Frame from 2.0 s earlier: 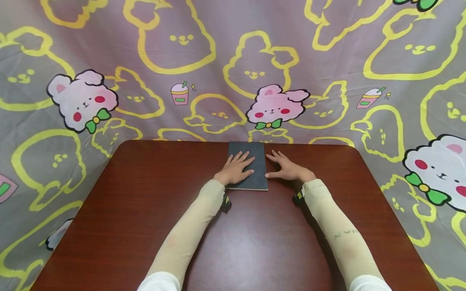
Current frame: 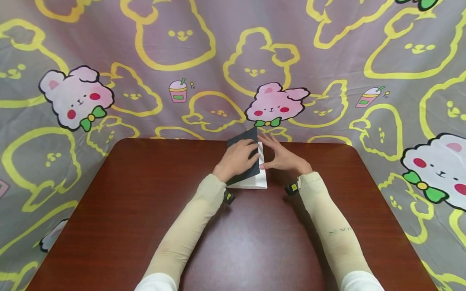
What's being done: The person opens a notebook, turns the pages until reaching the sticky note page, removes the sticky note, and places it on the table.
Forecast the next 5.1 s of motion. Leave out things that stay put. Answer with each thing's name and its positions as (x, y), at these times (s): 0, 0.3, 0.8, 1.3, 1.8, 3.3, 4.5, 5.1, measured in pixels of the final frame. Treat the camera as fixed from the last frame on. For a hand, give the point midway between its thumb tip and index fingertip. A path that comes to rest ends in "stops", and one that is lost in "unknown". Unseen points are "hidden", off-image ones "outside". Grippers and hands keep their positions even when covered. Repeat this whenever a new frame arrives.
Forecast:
dark blue notebook with white pages: (245, 162) (245, 162) (243, 161) (239, 162) (235, 163) (227, 163) stops
left hand: (259, 150) (258, 148) (252, 145) (240, 142) (222, 140) (223, 159) stops
right hand: (258, 152) (255, 149) (253, 152) (253, 164) (253, 165) unknown

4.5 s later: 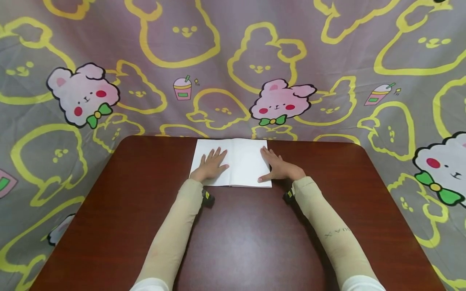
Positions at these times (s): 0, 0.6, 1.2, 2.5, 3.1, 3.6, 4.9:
left hand: (227, 157) (227, 157) (237, 165) (247, 183) (244, 182) (238, 179) (217, 158)

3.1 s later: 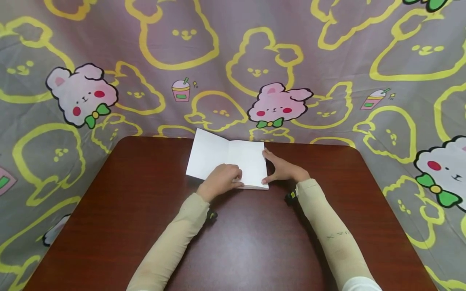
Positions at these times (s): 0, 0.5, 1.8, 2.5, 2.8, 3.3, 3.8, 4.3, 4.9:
left hand: (241, 183) (235, 180) (214, 160) (197, 166) (189, 173) (186, 181) (189, 176) (217, 162) unknown

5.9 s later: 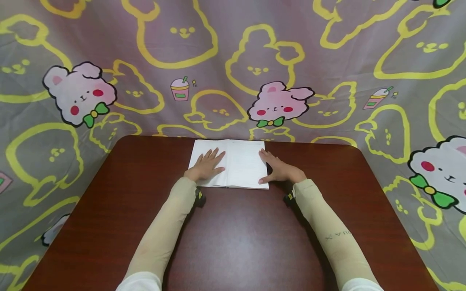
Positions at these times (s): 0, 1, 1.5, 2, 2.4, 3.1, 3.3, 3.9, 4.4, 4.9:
left hand: (223, 160) (223, 164) (232, 180) (235, 186) (234, 185) (231, 183) (228, 182) (225, 180) (218, 168) (212, 158)

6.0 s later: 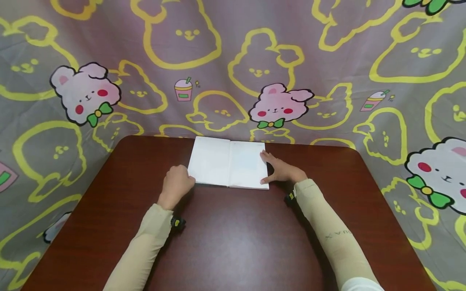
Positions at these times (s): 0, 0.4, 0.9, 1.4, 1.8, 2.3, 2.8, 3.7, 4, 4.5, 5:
left hand: (185, 181) (186, 185) (195, 172) (229, 161) unknown

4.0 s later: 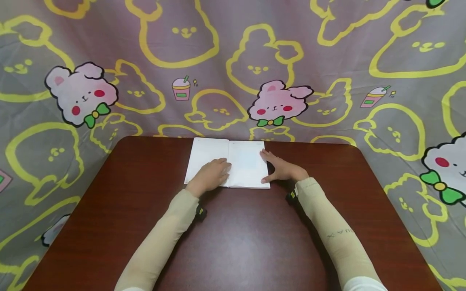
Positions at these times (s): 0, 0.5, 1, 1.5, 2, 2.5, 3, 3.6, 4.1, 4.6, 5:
left hand: (230, 170) (235, 185) (236, 184) (232, 183) (226, 181) (224, 178) (217, 168) (212, 163) (201, 167) (190, 176) (186, 182)

